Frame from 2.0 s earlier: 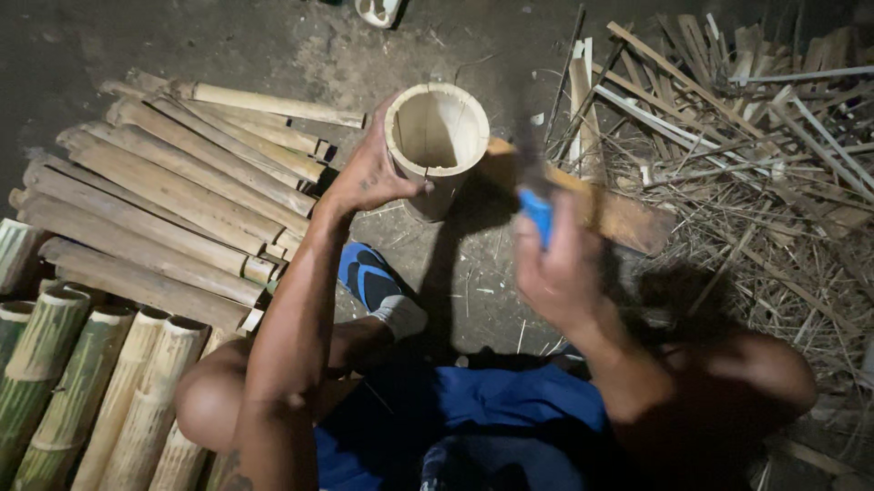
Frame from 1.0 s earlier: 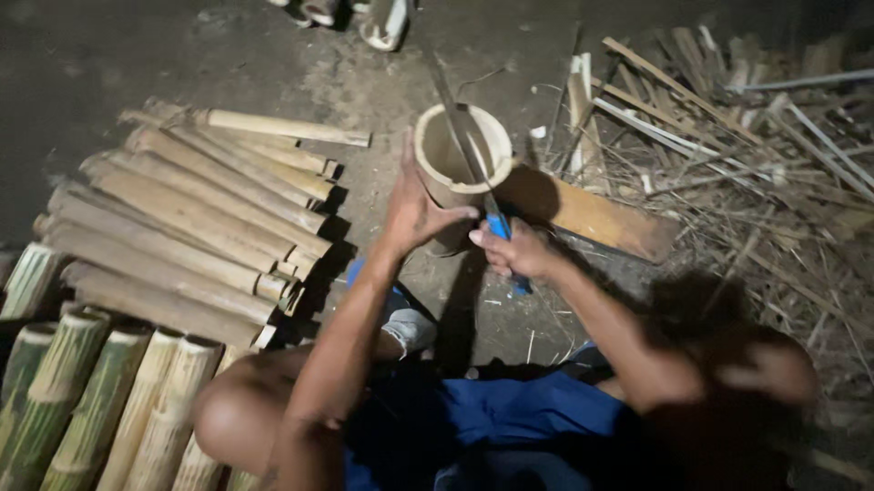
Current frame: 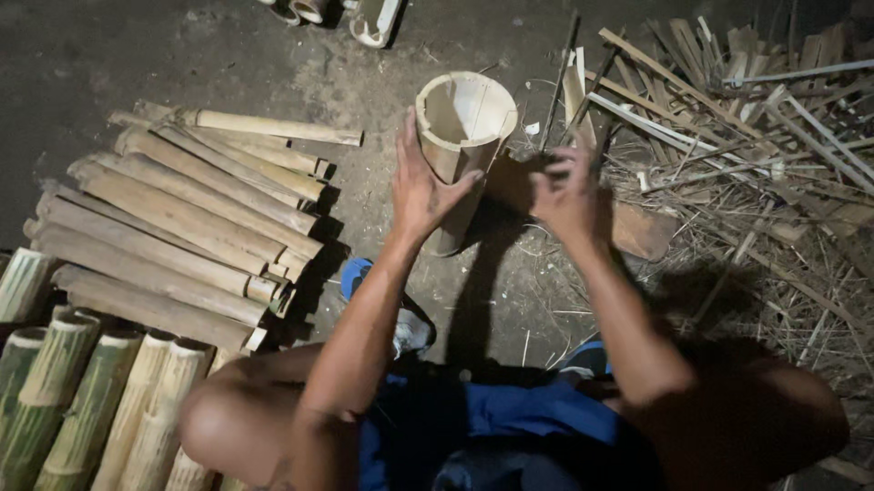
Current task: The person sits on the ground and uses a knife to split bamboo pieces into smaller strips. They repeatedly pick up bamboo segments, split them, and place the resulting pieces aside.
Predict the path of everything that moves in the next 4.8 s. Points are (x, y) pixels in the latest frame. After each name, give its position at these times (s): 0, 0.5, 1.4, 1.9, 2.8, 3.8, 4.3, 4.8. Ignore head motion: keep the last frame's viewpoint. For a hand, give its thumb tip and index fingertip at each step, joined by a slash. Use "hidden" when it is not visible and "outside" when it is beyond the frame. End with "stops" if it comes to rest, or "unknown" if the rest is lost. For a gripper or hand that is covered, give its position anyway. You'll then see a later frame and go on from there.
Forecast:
pale bamboo tube segment: (462, 150) (457, 158) (382, 172) (461, 185) (459, 185) (477, 203) (467, 218) (480, 199)
bunch of bamboo strips: hidden hidden (565, 262) (488, 211) (484, 192) (531, 251) (525, 235) (516, 220)
left hand: (479, 175)/(408, 105) (492, 122)/(482, 91) (360, 98)/(354, 76) (485, 149)/(474, 143) (434, 120)/(434, 119) (493, 146)/(465, 160) (484, 106)/(486, 105) (483, 145)/(478, 146)
right hand: (536, 188)/(574, 146) (474, 166)/(496, 119) (552, 246)/(582, 236) (460, 196)/(481, 159) (464, 179)/(481, 137) (509, 222)/(522, 198) (513, 190)/(538, 143) (489, 201)/(520, 171)

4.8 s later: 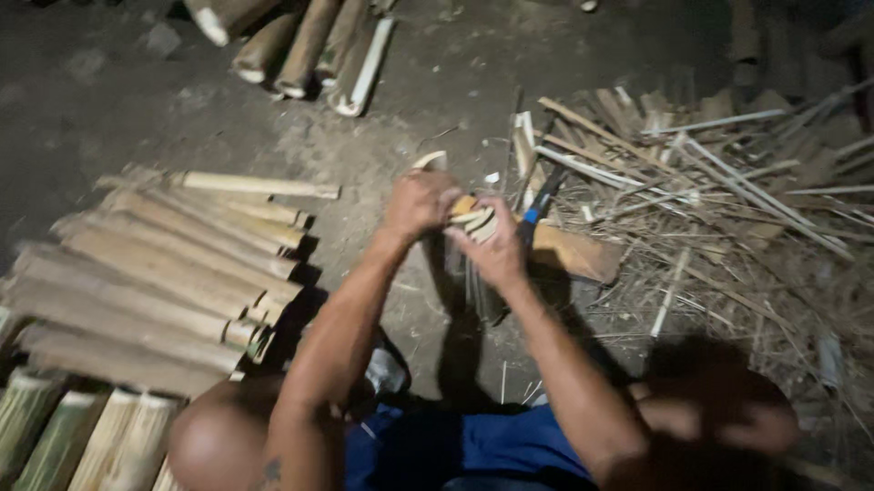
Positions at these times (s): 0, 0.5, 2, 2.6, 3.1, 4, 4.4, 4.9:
pale bamboo tube segment: (444, 239) (417, 250) (210, 163) (408, 212) (443, 241) (409, 217) stops
bunch of bamboo strips: (478, 259) (535, 258) (412, 235) (424, 254) stops
half-round bamboo piece: (362, 65) (362, 65) (362, 65) (362, 65) (362, 65) (362, 65) (362, 65) outside
left hand: (443, 193)/(439, 194) (378, 190)/(383, 178) (169, 160)/(186, 157) (458, 172)/(434, 168) (434, 159)/(438, 179) (401, 129)/(383, 113) (401, 144)/(395, 128) (412, 120)/(409, 100)
right hand: (451, 237)/(475, 210) (512, 249)/(541, 218) (464, 159)/(472, 153) (446, 239)/(449, 200) (461, 219)/(468, 210) (464, 171)/(474, 155) (444, 199)/(448, 181) (433, 209)/(433, 201)

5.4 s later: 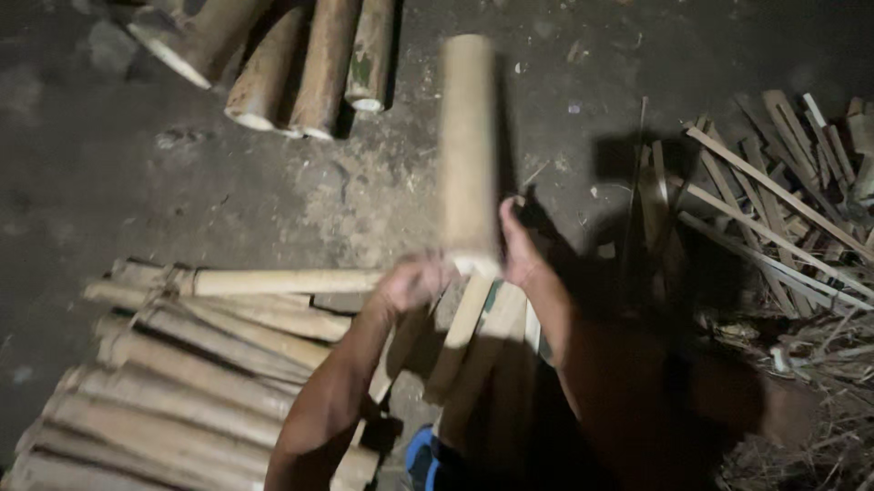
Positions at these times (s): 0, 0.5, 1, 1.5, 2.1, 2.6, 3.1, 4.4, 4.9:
blue-handled knife: (634, 373) (634, 373) (622, 293) (688, 453) outside outside outside outside outside
half-round bamboo piece: (470, 157) outside hidden outside outside hidden outside outside outside
left hand: (434, 250)/(450, 235) (502, 299)/(397, 198) (584, 472)/(493, 391) (572, 423)/(494, 374) (602, 439)/(538, 388) (619, 457)/(549, 386) (615, 407)/(574, 336) (612, 406)/(614, 384) (630, 409)/(631, 389)
right hand: (497, 212)/(473, 221) (521, 363)/(550, 325) (584, 311)/(587, 310) (652, 426)/(636, 401) outside outside (688, 440)/(716, 412) outside outside

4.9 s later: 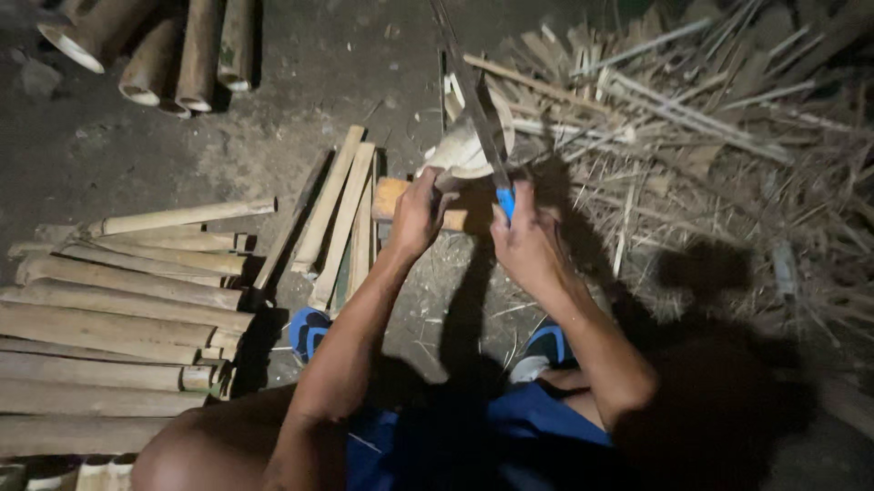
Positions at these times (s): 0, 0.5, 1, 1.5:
blue-handled knife: (481, 130) (475, 110) (443, 90) (460, 123)
half-round bamboo piece: (468, 143) (443, 125) stops
left hand: (448, 191)/(442, 170) (418, 171)/(385, 131) (382, 68)/(376, 71) (448, 152)/(412, 108)
right hand: (496, 206)/(510, 185) (490, 156)/(498, 130) (494, 137)/(510, 137) (476, 165)/(487, 149)

